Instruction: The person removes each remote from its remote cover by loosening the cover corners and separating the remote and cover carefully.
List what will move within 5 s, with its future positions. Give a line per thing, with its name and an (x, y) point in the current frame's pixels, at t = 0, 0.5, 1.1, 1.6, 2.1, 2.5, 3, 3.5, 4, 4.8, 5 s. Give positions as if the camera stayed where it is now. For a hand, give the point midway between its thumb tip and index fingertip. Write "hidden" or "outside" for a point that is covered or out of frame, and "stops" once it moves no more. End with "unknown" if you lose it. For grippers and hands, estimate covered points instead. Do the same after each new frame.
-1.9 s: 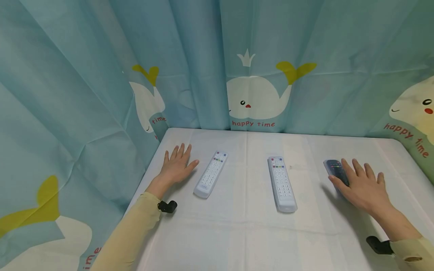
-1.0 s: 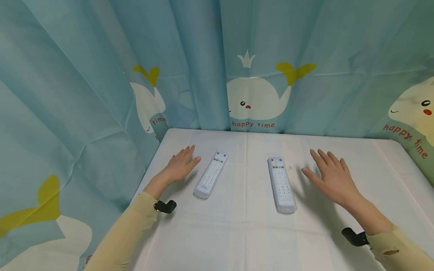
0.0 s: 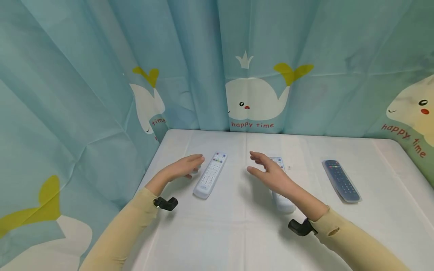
white remote control: (210, 175) (210, 175) (210, 175) (210, 174) (210, 175) (213, 172) (217, 167) (219, 160) (221, 153) stops
translucent silicone remote cover: (210, 177) (210, 177) (210, 177) (209, 176) (210, 176) (212, 173) (217, 169) (219, 161) (221, 155) stops
left hand: (202, 158) (203, 161) (207, 163) (208, 165) (209, 166) (210, 162) (214, 158) (213, 152) (214, 149) stops
right hand: (249, 160) (230, 165) (223, 167) (220, 168) (221, 169) (222, 165) (225, 159) (225, 155) (225, 150) stops

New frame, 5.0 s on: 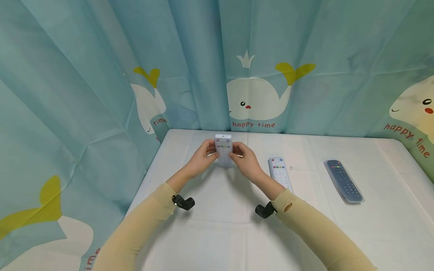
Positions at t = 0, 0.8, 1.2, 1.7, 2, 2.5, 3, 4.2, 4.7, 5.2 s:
white remote control: (224, 151) (222, 155) (218, 163) (218, 179) (220, 184) (220, 188) (221, 184) (226, 165) stops
translucent silicone remote cover: (224, 153) (222, 156) (218, 164) (218, 179) (220, 184) (220, 188) (221, 184) (226, 165) stops
left hand: (218, 149) (215, 152) (215, 158) (214, 171) (215, 176) (217, 181) (219, 176) (221, 157) stops
right hand: (229, 150) (227, 155) (225, 165) (224, 179) (229, 176) (229, 179) (228, 174) (231, 158) (230, 159) (232, 144)

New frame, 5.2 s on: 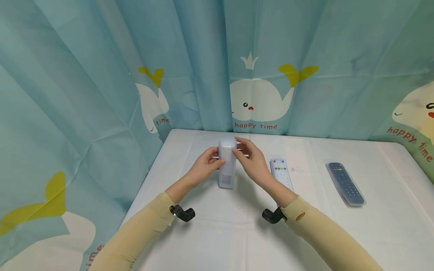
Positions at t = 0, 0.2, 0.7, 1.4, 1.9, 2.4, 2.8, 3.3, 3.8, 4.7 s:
left hand: (224, 155) (224, 155) (225, 156) (224, 157) (223, 158) (223, 158) (224, 158) (224, 155) (219, 146) (219, 162)
right hand: (234, 145) (233, 142) (234, 144) (233, 145) (230, 150) (230, 150) (231, 149) (228, 151) stops

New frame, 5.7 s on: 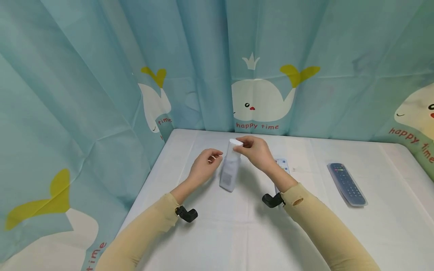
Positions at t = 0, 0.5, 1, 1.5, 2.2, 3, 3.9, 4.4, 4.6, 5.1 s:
translucent silicone remote cover: (229, 171) (231, 174) (231, 176) (231, 179) (228, 175) (229, 176) (231, 175) (231, 179) stops
left hand: (221, 156) (238, 163) (241, 162) (238, 172) (221, 164) (222, 168) (229, 166) (238, 169) (238, 170) (238, 177)

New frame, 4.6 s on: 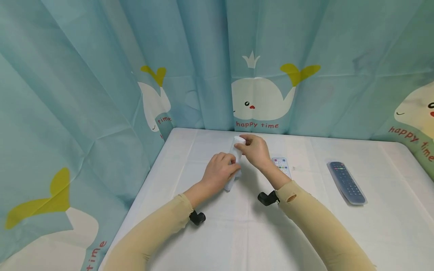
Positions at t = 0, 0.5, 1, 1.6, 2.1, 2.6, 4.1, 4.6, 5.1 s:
white remote control: (235, 160) (234, 161) (234, 162) (235, 163) (235, 163) (235, 163) (237, 160) (239, 157) (244, 154)
translucent silicone remote cover: (232, 178) (233, 180) (231, 176) (231, 177) (231, 177) (231, 176) (233, 180) (233, 172) (238, 167)
left hand: (238, 169) (238, 176) (224, 167) (225, 167) (224, 166) (222, 171) (238, 176) (222, 173) (228, 168)
right hand: (238, 140) (236, 140) (239, 141) (241, 142) (241, 142) (241, 140) (241, 139) (247, 135) (253, 131)

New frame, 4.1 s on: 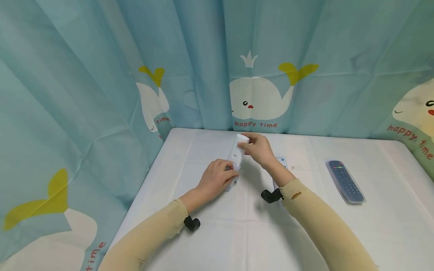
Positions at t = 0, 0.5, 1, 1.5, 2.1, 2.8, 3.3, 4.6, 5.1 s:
white remote control: (235, 160) (237, 157) (243, 153) (238, 160) (241, 159) (244, 159) (244, 158) (240, 160) (241, 157)
translucent silicone remote cover: (232, 180) (231, 171) (237, 167) (234, 175) (237, 174) (241, 174) (240, 176) (236, 181) (236, 177)
left hand: (236, 176) (221, 173) (227, 167) (228, 164) (231, 172) (237, 178) stops
right hand: (239, 139) (245, 135) (252, 130) (244, 136) (247, 135) (248, 136) (250, 134) (244, 138) (248, 136)

